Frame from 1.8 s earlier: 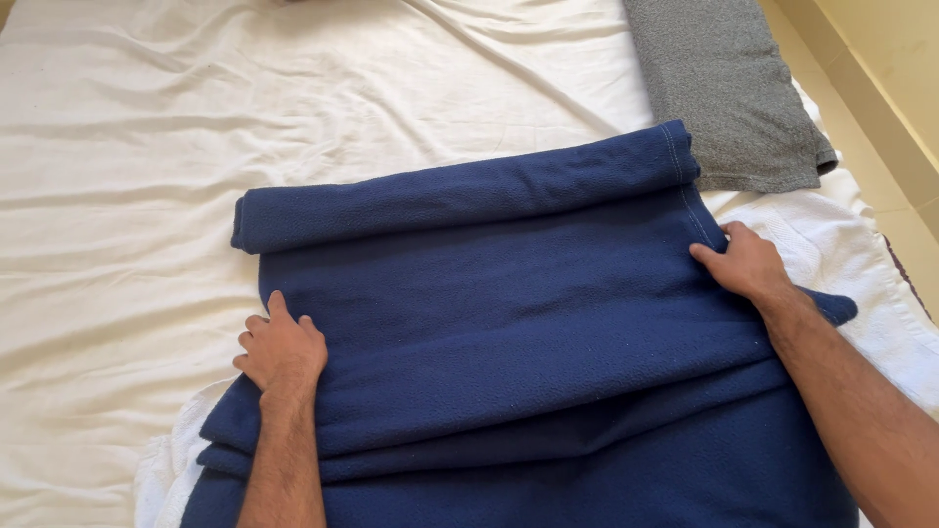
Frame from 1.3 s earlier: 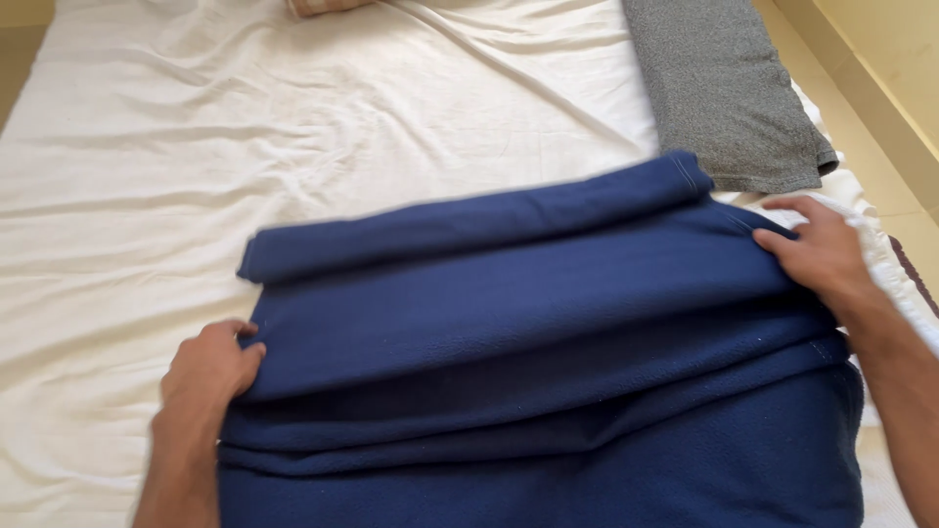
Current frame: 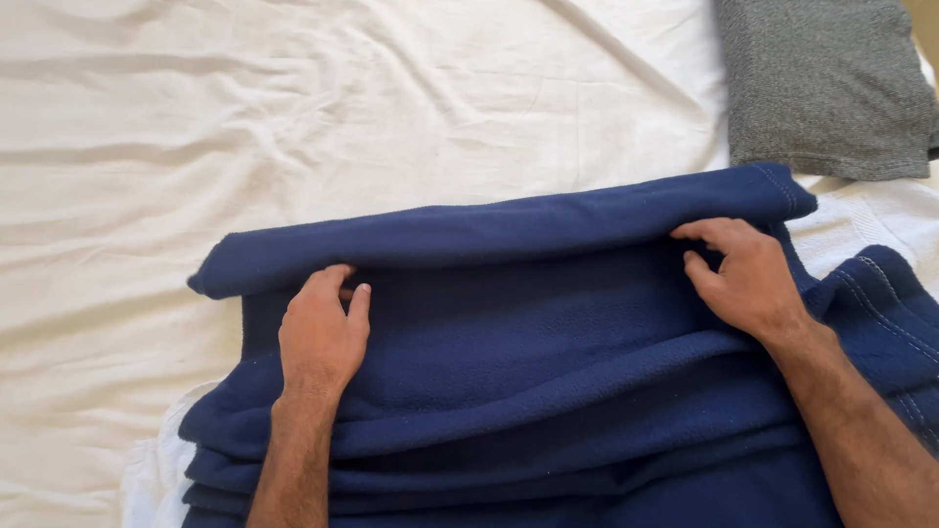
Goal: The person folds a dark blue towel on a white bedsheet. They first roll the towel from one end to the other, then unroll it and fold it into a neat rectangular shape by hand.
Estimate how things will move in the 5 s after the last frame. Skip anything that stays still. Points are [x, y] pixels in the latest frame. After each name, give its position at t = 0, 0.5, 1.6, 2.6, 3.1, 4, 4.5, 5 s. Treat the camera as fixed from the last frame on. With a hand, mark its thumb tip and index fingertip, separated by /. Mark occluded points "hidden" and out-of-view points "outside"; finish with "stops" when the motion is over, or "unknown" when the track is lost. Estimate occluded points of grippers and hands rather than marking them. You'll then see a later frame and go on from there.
dark blue towel: [543, 367] [538, 345] [560, 381] [551, 400] [557, 393] [545, 357] [542, 363] [564, 419]
left hand: [362, 287]/[347, 270] [383, 315]/[339, 260] [217, 347]/[211, 311] [373, 350]/[362, 347] [371, 314]/[342, 271] [361, 319]/[309, 280] [315, 334]/[268, 303] [253, 434]/[227, 399]
right hand: [687, 257]/[676, 233] [671, 273]/[673, 222] [826, 237]/[839, 204] [692, 300]/[678, 300] [676, 274]/[676, 241] [695, 264]/[715, 221] [755, 238]/[774, 215] [880, 284]/[876, 272]

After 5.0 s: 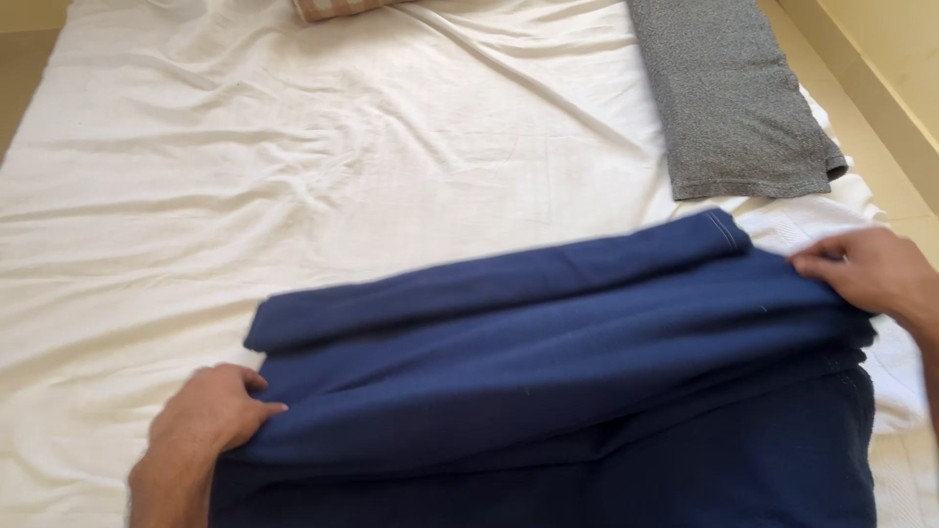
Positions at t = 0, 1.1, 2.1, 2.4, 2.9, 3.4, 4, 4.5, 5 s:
dark blue towel: [543, 389] [534, 375] [530, 352] [537, 357] [536, 329] [516, 297] [521, 300] [515, 282] [520, 306]
left hand: [281, 401]/[260, 377] [386, 331]/[361, 294] [405, 330]/[382, 298] [393, 316]/[379, 297] [380, 283]/[365, 256] [398, 265]/[363, 212] [391, 264]/[362, 223] [408, 261]/[377, 213] [379, 284]/[343, 253]
right hand: [797, 267]/[795, 260] [632, 287]/[622, 240] [621, 292]/[628, 236] [616, 277]/[624, 242] [614, 250]/[624, 224] [600, 220]/[608, 162] [602, 230]/[610, 166] [599, 220]/[603, 161] [632, 249]/[649, 207]

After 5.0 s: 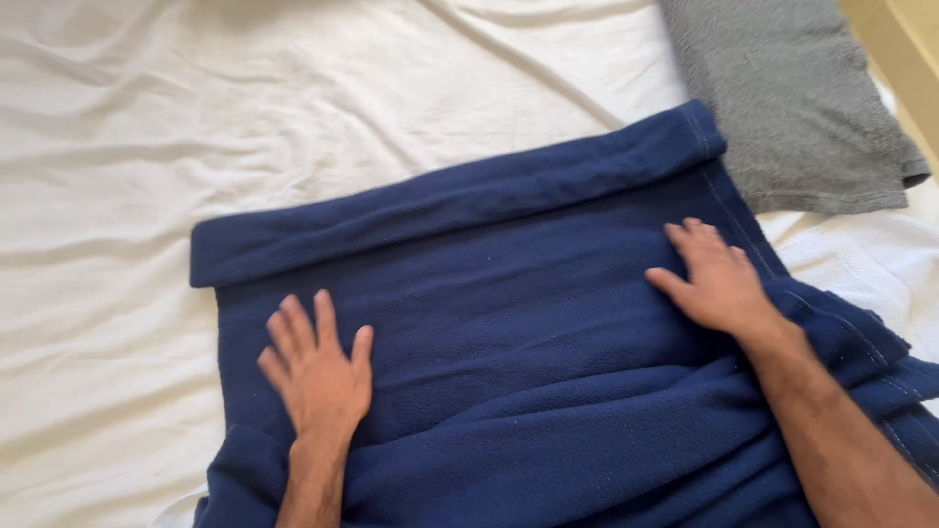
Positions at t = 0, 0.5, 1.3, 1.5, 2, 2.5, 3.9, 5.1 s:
dark blue towel: [528, 352] [517, 365] [561, 442] [538, 435] [544, 410] [529, 378] [516, 346] [524, 279]
left hand: [359, 332]/[313, 297] [282, 371]/[255, 351] [247, 439]/[249, 418] [329, 396]/[325, 386] [368, 360]/[359, 354] [385, 340]/[335, 285] [365, 260]/[314, 206] [290, 120]/[305, 113]
right hand: [654, 276]/[673, 224] [725, 240]/[736, 227] [839, 298]/[819, 274] [703, 296]/[676, 272] [661, 295]/[661, 264] [635, 295]/[641, 234] [616, 231]/[636, 158] [715, 20]/[674, 26]

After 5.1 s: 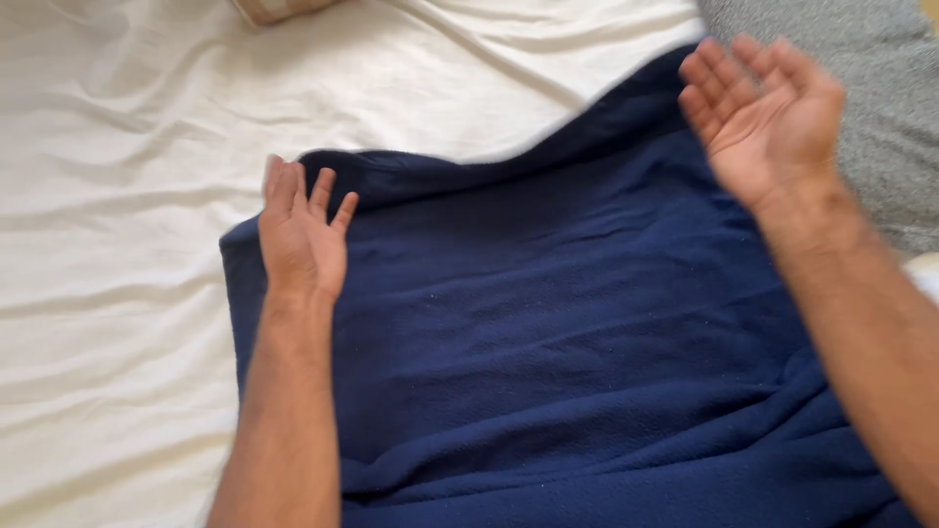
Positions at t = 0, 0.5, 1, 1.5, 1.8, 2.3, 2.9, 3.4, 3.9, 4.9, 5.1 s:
dark blue towel: [550, 345] [545, 413] [568, 479] [572, 521] outside outside outside outside [558, 497] [465, 403] [468, 391]
left hand: [292, 179]/[309, 166] [441, 458]/[419, 409] [442, 466]/[413, 431] outside/[351, 465] outside/[364, 482] [331, 526]/[329, 465] outside/[343, 450] [300, 476]/[280, 442] outside/[364, 423] [101, 446]/outside [219, 448]/[27, 400]
right hand: [768, 53]/[716, 56] [661, 378]/[651, 346] [660, 414]/[654, 377] [695, 472]/[697, 376] [731, 510]/[701, 392] [716, 427]/[739, 372] [733, 503]/[714, 383] [773, 401]/[748, 345] [737, 402]/[740, 321] [860, 174]/[868, 113] [827, 206]/[852, 119]

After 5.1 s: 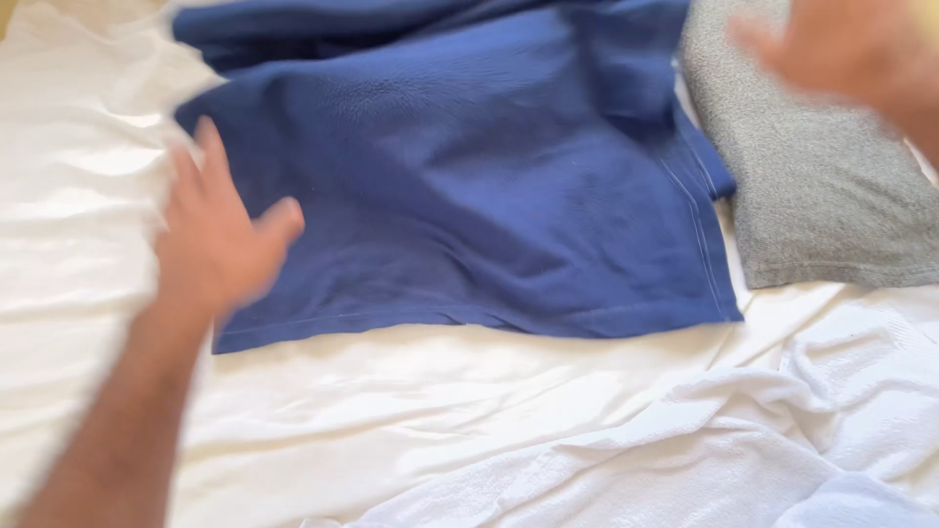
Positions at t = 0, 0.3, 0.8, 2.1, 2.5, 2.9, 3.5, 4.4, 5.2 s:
dark blue towel: [469, 161] [489, 133] [485, 106] [493, 184] [500, 178] stops
left hand: [287, 207]/[186, 124] [304, 253]/[248, 242] [267, 208]/[258, 223] [280, 372]/[259, 353] [401, 308]/[378, 263] [388, 309]/[358, 274] [315, 305]/[266, 296] [446, 325]/[415, 286] [311, 305]/[248, 308]
right hand: [715, 109]/[730, 50] [687, 247]/[716, 231] [692, 208]/[694, 211] [743, 326]/[767, 322] [536, 296]/[552, 252] [519, 295]/[537, 248] [621, 270]/[654, 245] [555, 316]/[579, 270] [624, 287]/[677, 264]

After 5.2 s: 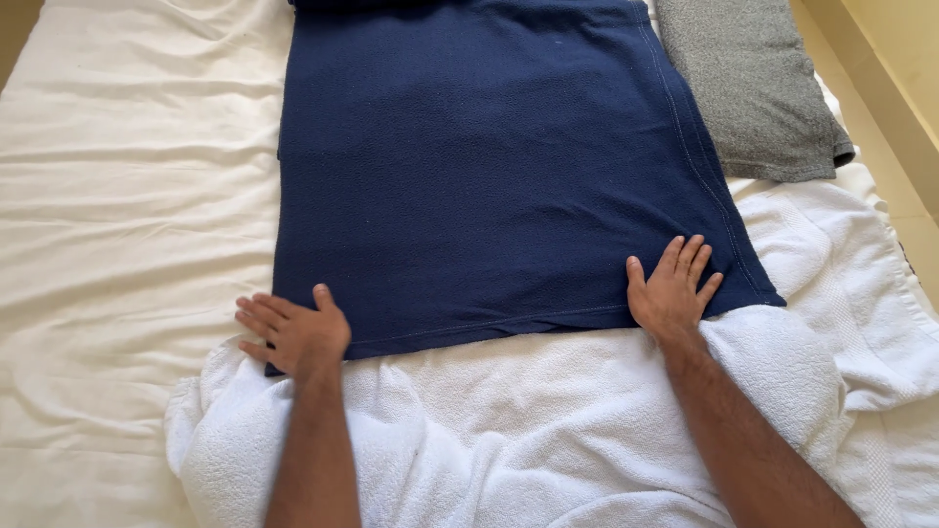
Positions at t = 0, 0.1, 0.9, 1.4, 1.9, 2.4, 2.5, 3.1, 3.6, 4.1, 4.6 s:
left hand: [327, 285]/[266, 290] [367, 278]/[310, 265] [441, 289]/[406, 260] [460, 255]/[446, 218] [395, 236]/[378, 196] [340, 228]/[301, 204] [355, 221]/[320, 194] [408, 203]/[388, 166] [378, 246]/[348, 214] [362, 275]/[325, 251] [356, 286]/[314, 270]
right hand: [628, 261]/[679, 237] [609, 265]/[654, 234] [559, 283]/[584, 245] [496, 265]/[495, 224] [510, 224]/[527, 182] [540, 217]/[570, 179] [530, 219]/[559, 178] [484, 196]/[499, 154] [520, 235]/[536, 193] [535, 270]/[552, 230] [538, 290]/[557, 248]

